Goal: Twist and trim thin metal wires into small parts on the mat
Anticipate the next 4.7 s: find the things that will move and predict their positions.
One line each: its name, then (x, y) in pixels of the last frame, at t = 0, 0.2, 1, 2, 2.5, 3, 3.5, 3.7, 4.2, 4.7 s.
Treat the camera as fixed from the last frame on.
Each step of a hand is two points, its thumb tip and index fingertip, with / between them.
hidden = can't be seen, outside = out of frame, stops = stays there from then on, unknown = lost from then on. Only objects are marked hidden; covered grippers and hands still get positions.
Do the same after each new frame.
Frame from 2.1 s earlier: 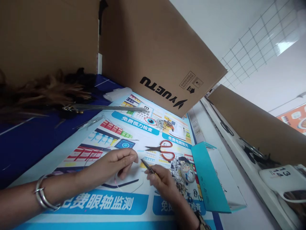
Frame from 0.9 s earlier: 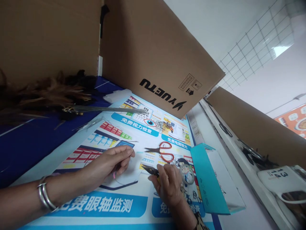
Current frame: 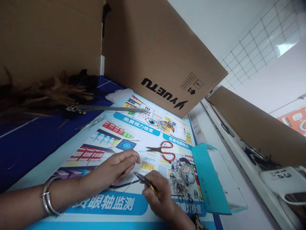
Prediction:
yellow-handled needle-nose pliers: (145, 181) (144, 181) (150, 172) (147, 171) (144, 173) (144, 173) (146, 174) (146, 173) (151, 168) (150, 168)
left hand: (140, 155)/(138, 164) (139, 156)/(138, 165) (139, 161)/(143, 164) (139, 163)/(140, 167) (137, 161)/(142, 158) (137, 162)/(142, 160) (136, 161)/(141, 161) (136, 160)/(140, 160) (136, 159)/(138, 161) (140, 160)/(139, 164)
right hand: (143, 191)/(141, 188) (143, 187)/(136, 192) (148, 179)/(143, 180) (144, 177)/(140, 180) (143, 176)/(138, 188) (146, 176)/(138, 186) (148, 175)/(140, 184) (149, 176)/(141, 185) (150, 174)/(151, 168) (147, 175)/(152, 164)

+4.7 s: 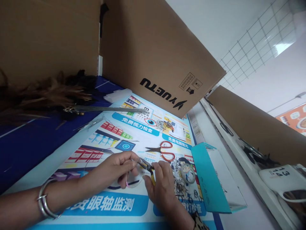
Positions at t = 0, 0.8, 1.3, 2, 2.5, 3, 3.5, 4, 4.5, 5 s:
left hand: (139, 160)/(138, 164) (141, 163)/(137, 168) (141, 163)/(136, 168) (140, 163)/(136, 168) (140, 159)/(137, 167) (139, 160)/(135, 168) (139, 163)/(133, 171) (140, 164)/(134, 172) stops
right hand: (146, 176)/(152, 164) (148, 175)/(153, 165) (148, 175)/(152, 165) (147, 175)/(151, 167) (147, 176)/(152, 166) (147, 177)/(151, 166) (147, 175)/(151, 167) (147, 176)/(152, 166) (148, 175)/(151, 168) (147, 176)/(150, 170)

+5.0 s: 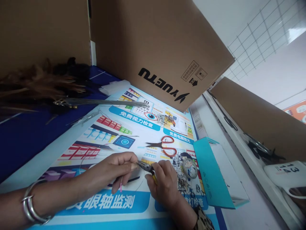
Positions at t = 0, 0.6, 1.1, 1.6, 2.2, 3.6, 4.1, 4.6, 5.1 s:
yellow-handled needle-nose pliers: (149, 169) (149, 171) (150, 170) (150, 170) (149, 171) (149, 170) (154, 161) (150, 164) (149, 168)
thin metal wire with pink tip: (137, 164) (136, 166) (138, 164) (137, 164) (136, 165) (137, 164) (139, 160) (139, 170) (138, 172)
left hand: (139, 163)/(133, 171) (138, 165)/(132, 172) (139, 163)/(134, 172) (140, 161)/(131, 173) (139, 164)/(127, 174) (140, 162)/(126, 176) (131, 158)/(132, 162) (140, 164)/(130, 183) (138, 165)/(127, 179)
right hand: (148, 173)/(151, 167) (148, 176)/(148, 172) (150, 176)/(149, 174) (149, 177)/(148, 172) (147, 179)/(146, 172) (150, 173)/(149, 174) (149, 169)/(149, 169) (140, 172)/(142, 173) (142, 177)/(141, 180)

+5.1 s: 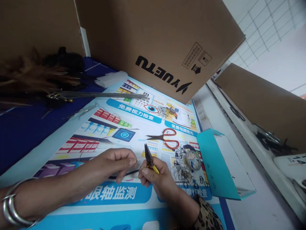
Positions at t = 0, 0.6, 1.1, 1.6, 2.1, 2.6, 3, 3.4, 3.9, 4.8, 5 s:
yellow-handled needle-nose pliers: (150, 160) (157, 159) (146, 164) (146, 164) (146, 163) (147, 164) (154, 157) (149, 161) (148, 162) (146, 164) (146, 166)
thin metal wire with pink tip: (138, 164) (139, 150) (136, 152) (136, 154) (136, 155) (135, 152) (137, 152) (135, 156) (135, 157) (132, 160) (132, 162)
left hand: (137, 157)/(127, 171) (134, 149)/(128, 161) (136, 152)/(136, 158) (132, 156)/(134, 159) (131, 156)/(133, 160) (131, 152)/(134, 155) (133, 148)/(133, 154) (134, 154)/(134, 159) (134, 155)/(132, 162) (135, 155)/(128, 165) (134, 158)/(124, 169)
right hand: (142, 170)/(142, 172) (151, 165)/(149, 164) (145, 171)/(143, 172) (147, 169)/(143, 174) (148, 167)/(145, 175) (145, 171)/(145, 169) (152, 164)/(152, 159) (148, 168)/(148, 162) (147, 167)/(148, 165) (145, 169)/(147, 165) (144, 170)/(147, 165)

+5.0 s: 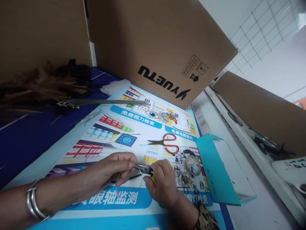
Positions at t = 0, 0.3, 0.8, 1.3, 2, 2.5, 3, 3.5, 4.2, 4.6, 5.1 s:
yellow-handled needle-nose pliers: (147, 171) (147, 173) (147, 176) (148, 175) (157, 166) (147, 170) (147, 171) (151, 166) (149, 166) (147, 169) (147, 170)
thin metal wire with pink tip: (134, 166) (134, 171) (133, 175) (134, 172) (136, 155) (137, 159) (137, 161) (141, 160) (140, 160) (139, 161) (139, 162)
left hand: (136, 162)/(127, 173) (136, 170)/(126, 177) (136, 174)/(125, 180) (138, 170)/(128, 178) (134, 155)/(131, 164) (134, 160)/(136, 165) (134, 162)/(134, 169) (138, 160)/(142, 164) (139, 157)/(137, 166) (137, 162)/(135, 170) (133, 165)/(139, 165)
right hand: (146, 174)/(148, 170) (145, 177)/(148, 170) (143, 181)/(147, 173) (145, 180)/(147, 174) (153, 171)/(151, 172) (145, 178)/(145, 177) (146, 177)/(144, 179) (151, 170)/(150, 178) (150, 171)/(147, 179) (147, 175)/(145, 179) (149, 174)/(146, 183)

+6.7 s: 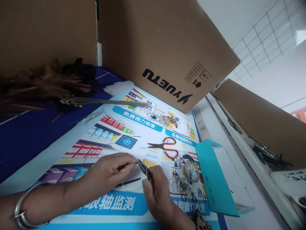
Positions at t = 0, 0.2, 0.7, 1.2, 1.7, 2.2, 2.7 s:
left hand: (131, 164)/(135, 168) (131, 164)/(134, 169) (130, 165)/(136, 167) (131, 166)/(135, 170) (131, 169)/(129, 177) (133, 167)/(127, 176) (130, 165)/(133, 168)

